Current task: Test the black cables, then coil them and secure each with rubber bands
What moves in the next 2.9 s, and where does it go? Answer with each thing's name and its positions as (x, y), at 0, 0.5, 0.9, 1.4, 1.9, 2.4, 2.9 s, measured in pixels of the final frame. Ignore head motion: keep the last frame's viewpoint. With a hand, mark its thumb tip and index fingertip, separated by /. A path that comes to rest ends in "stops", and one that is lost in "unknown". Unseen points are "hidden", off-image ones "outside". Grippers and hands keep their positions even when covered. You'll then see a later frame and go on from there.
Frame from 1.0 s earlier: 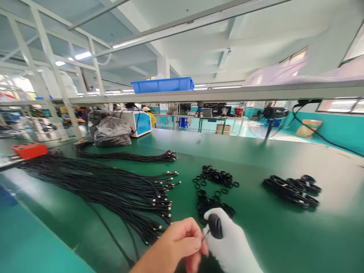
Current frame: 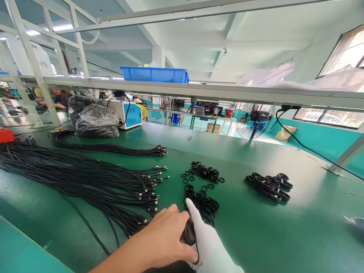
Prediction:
coiled black cable: (189, 234) (197, 218) (204, 227) (200, 228) (189, 216) (188, 221) (186, 224)
left hand: (192, 258)/(188, 236) (184, 235)/(186, 247) (185, 226)/(188, 225) (184, 221)/(194, 205) (185, 199)/(185, 207) (178, 214)/(185, 214) (177, 212)/(185, 210)
right hand: (187, 251)/(187, 203) (196, 248)/(193, 220) (204, 261)/(194, 223) (202, 259)/(180, 226) (180, 231)/(180, 210) (183, 242)/(179, 220) (184, 242)/(174, 220)

